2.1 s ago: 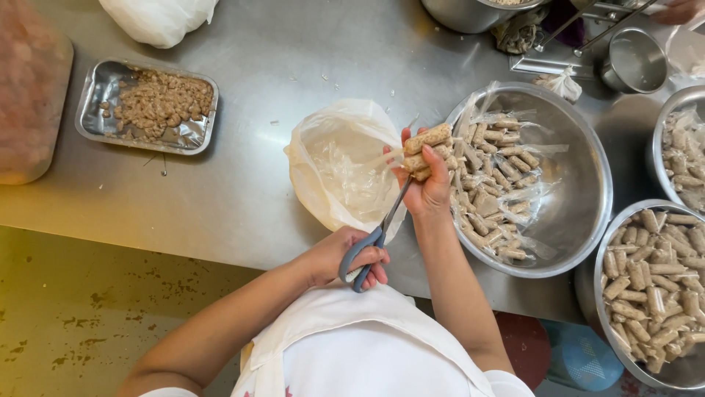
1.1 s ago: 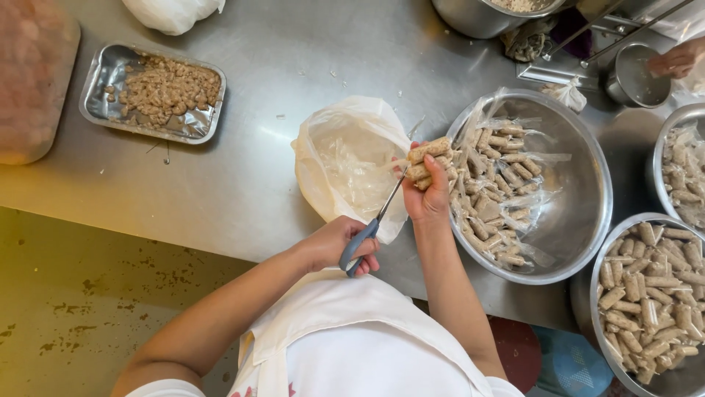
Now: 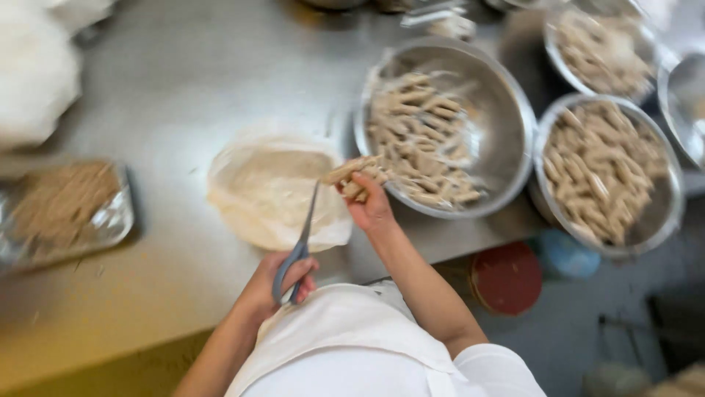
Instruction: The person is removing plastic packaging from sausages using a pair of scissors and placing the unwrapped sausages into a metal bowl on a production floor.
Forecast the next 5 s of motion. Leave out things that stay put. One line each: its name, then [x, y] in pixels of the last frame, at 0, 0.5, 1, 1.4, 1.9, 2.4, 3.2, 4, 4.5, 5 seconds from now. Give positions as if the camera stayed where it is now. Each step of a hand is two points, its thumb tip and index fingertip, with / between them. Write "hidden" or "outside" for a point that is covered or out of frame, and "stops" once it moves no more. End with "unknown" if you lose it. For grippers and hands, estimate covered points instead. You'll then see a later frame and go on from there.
blue-handled scissors: [302, 245] [293, 242] [325, 196] [334, 203] [335, 196] [342, 192] [351, 194] [331, 237] [284, 256] [281, 260]
bunch of sausages: [357, 176] [377, 167] hidden hidden hidden hidden hidden hidden hidden hidden
bunch of sausages: hidden hidden hidden hidden [434, 97] [436, 104] [488, 99] [363, 154] [322, 192] [318, 193]
left hand: [313, 259]/[315, 273] [309, 251]/[313, 259] [339, 208]/[343, 213] [351, 211]/[352, 215] [352, 205]/[352, 207] [359, 202]/[355, 204] [369, 205]/[363, 204] [345, 259]/[328, 252] [297, 276]/[293, 282] [288, 289]/[286, 291]
right hand: [353, 173]/[354, 164] [382, 164]/[376, 153] [578, 148]/[626, 145] [435, 121]/[445, 100] [441, 110]/[436, 98] [440, 116]/[441, 100] [469, 117]/[471, 111] [364, 177]/[357, 153] [332, 207]/[318, 188] [323, 211]/[314, 190]

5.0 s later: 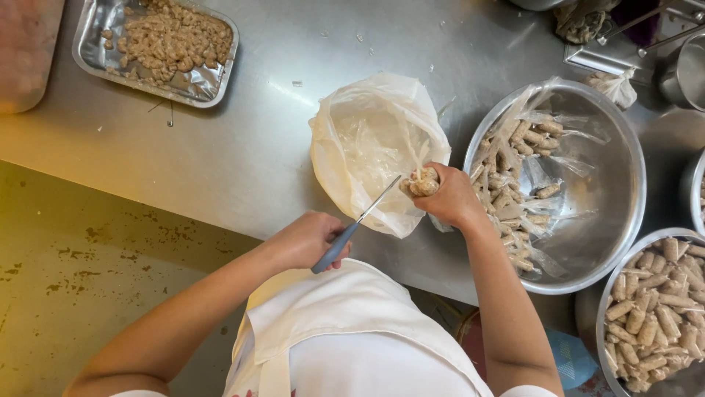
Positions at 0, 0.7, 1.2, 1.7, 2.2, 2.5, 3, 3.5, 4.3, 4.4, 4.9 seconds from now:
blue-handled scissors: [355, 225] [350, 226] [358, 235] [358, 225] [398, 244] [397, 232] [391, 229] [392, 228] [376, 221] [367, 218] [416, 213]
bunch of sausages: [421, 183] [415, 189] [415, 194] [408, 198] [472, 149] [471, 155] [469, 157] [464, 164] [471, 185] [506, 205] [681, 363]
left hand: [349, 256]/[343, 255] [346, 258]/[336, 258] [349, 264]/[346, 259] [352, 252]/[348, 252] [402, 273]/[399, 281] [403, 254]/[401, 264] [399, 251]/[395, 262] [400, 253]/[397, 261] [382, 237]/[379, 249] [375, 233]/[374, 242] [418, 233]/[415, 238]
right hand: [416, 203]/[417, 177] [413, 211]/[411, 184] [413, 217]/[407, 195] [411, 220]/[404, 197] [473, 142]/[474, 126] [476, 146]/[477, 131] [476, 149]/[475, 137] [467, 156]/[466, 143] [471, 177]/[475, 168] [512, 199]/[513, 195] [686, 358]/[698, 383]

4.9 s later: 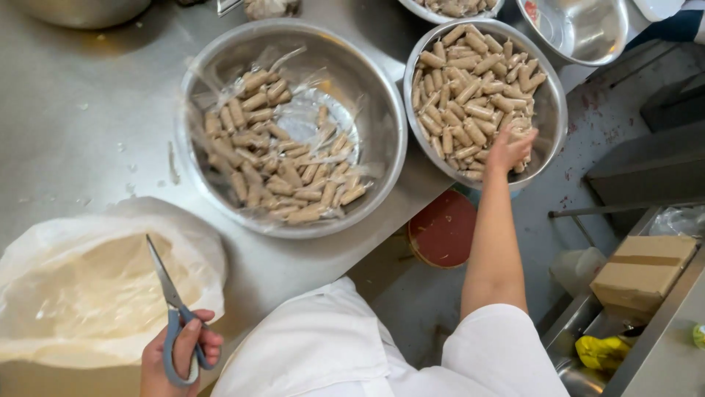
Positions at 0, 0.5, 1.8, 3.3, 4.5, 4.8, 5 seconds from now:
blue-handled scissors: [177, 309] [214, 284] [189, 302] [229, 252] [143, 362] [145, 366] [127, 372]
bunch of sausages: hidden hidden [296, 132] [287, 131] [159, 254] [154, 274] [157, 278]
left hand: [196, 320]/[211, 317] [235, 290]/[242, 288] [212, 302]/[220, 301] [250, 262]/[226, 237] [163, 392]/[164, 383] [162, 394]/[162, 390] outside
right hand: [511, 126]/[537, 130] [528, 105]/[538, 84] [301, 148]/[290, 137] [272, 135]/[275, 125] [185, 281]/[146, 254] [182, 295]/[149, 278] [182, 294]/[150, 280]

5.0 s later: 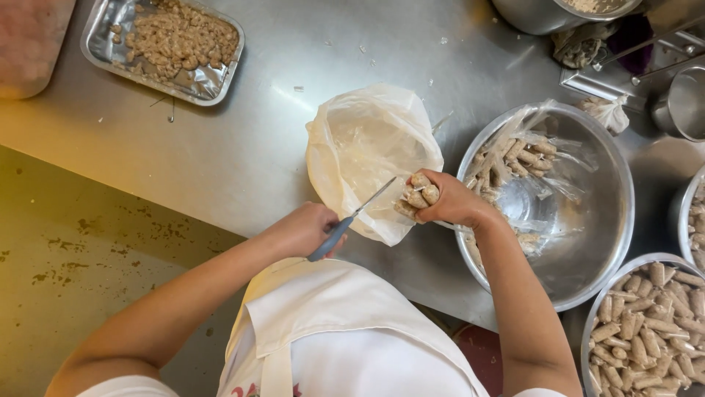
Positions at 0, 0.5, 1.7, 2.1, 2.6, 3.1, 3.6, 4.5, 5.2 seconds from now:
blue-handled scissors: [349, 219] [346, 235] [407, 252] [398, 234] [392, 230] [389, 227] [379, 225] [372, 233] [378, 214]
bunch of sausages: [418, 194] [409, 191] [479, 149] [472, 157] [460, 167] [449, 173] [441, 173] [424, 191] hidden
left hand: [342, 248]/[337, 248] [339, 266]/[339, 261] [408, 282]/[405, 290] [403, 254]/[399, 266] [397, 255]/[390, 263] [391, 253]/[388, 256] [385, 242]/[384, 254] [374, 250]/[370, 262] [380, 230]/[377, 237]
right hand: [419, 220]/[410, 189] [409, 214]/[403, 185] [478, 148]/[481, 128] [473, 151]/[474, 138] [468, 162]/[464, 145] [454, 171]/[453, 151] [440, 168]/[443, 156] [408, 192]/[419, 184] outside

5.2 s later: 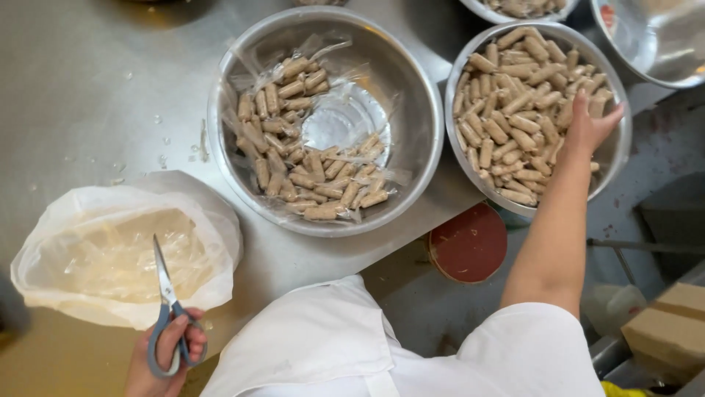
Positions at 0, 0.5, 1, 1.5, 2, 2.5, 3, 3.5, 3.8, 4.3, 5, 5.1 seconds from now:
blue-handled scissors: [171, 305] [191, 299] [182, 304] [182, 291] [183, 296] [179, 299] [179, 295] [209, 311] [172, 324] [145, 354] [132, 359] [125, 358]
bunch of sausages: hidden hidden hidden [312, 84] [338, 114] [336, 114] [289, 104] [285, 138] [199, 218] [171, 257] [165, 266] [162, 264]
left hand: [183, 317]/[200, 316] [210, 307]/[224, 308] [200, 306]/[215, 306] [202, 297]/[215, 298] [203, 300]/[215, 300] [200, 303]/[210, 302] [201, 298]/[212, 299] [221, 326]/[218, 306] [184, 351]/[184, 338] [160, 379]/[155, 383] [143, 390]/[145, 391] [139, 389]/[140, 391]
right hand: [577, 90]/[614, 98] [280, 113]/[285, 114] [298, 90]/[291, 64] [329, 103]/[316, 84] [324, 124]/[337, 104] [326, 122]/[331, 108] [292, 122]/[288, 94] [275, 160]/[279, 141] [206, 247]/[188, 219] [187, 282]/[170, 257] [181, 279]/[162, 263] [178, 277]/[159, 260]

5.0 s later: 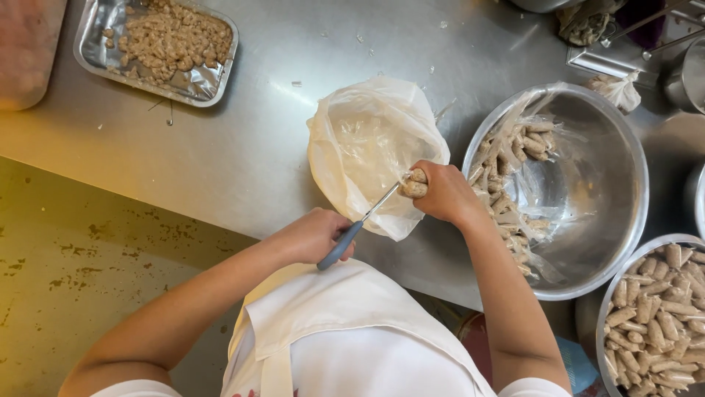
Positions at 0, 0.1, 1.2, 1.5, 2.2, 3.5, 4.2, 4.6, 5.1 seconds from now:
blue-handled scissors: [358, 225] [357, 220] [360, 223] [362, 222] [405, 236] [393, 221] [390, 222] [385, 219] [370, 214]
bunch of sausages: [414, 183] [416, 181] [410, 192] [412, 201] [487, 139] [462, 161] [463, 159] [460, 165] [448, 165]
left hand: [349, 253]/[345, 253] [348, 249]/[345, 250] [356, 248]/[354, 250] [362, 244]/[357, 251] [407, 263]/[403, 276] [395, 249]/[389, 255] [396, 245]/[391, 253] [389, 242]/[388, 251] [376, 229]/[373, 241]
right hand: [419, 202]/[411, 178] [421, 200]/[413, 175] [423, 190]/[419, 183] [427, 206]/[418, 195] [482, 134]/[483, 117] [449, 155]/[465, 142] [455, 151]/[463, 143] [447, 157]/[465, 147] [433, 162]/[454, 151]

